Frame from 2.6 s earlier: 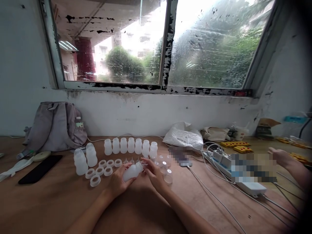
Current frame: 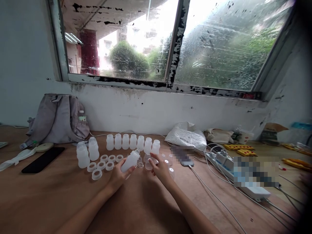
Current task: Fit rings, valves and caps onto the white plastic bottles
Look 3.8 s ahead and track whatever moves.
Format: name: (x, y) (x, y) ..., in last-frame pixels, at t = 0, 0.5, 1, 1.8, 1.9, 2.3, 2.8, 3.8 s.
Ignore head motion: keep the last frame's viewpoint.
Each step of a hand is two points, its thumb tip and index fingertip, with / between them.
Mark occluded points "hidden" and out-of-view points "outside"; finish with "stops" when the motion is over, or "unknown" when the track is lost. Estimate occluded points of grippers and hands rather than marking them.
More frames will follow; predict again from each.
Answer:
white plastic bottle: (130, 162) (133, 165) (132, 166) (136, 175) (136, 175) (138, 177) (138, 174) (139, 173)
clear plastic bottle cap: (149, 165) (151, 155) (147, 158) (147, 171) (147, 172) (148, 172) (147, 169) (138, 160)
left hand: (134, 166)/(132, 160) (135, 170)/(134, 161) (135, 172)/(132, 158) (137, 183)/(138, 165) (137, 184)/(139, 166) (139, 185)/(141, 168) (139, 180)/(139, 165) (141, 162)/(141, 154)
right hand: (149, 160)/(149, 154) (156, 153)/(156, 152) (152, 155)/(151, 157) (147, 163)/(149, 172) (148, 163)/(150, 172) (150, 164)/(151, 172) (149, 160)/(147, 166) (146, 162)/(144, 166)

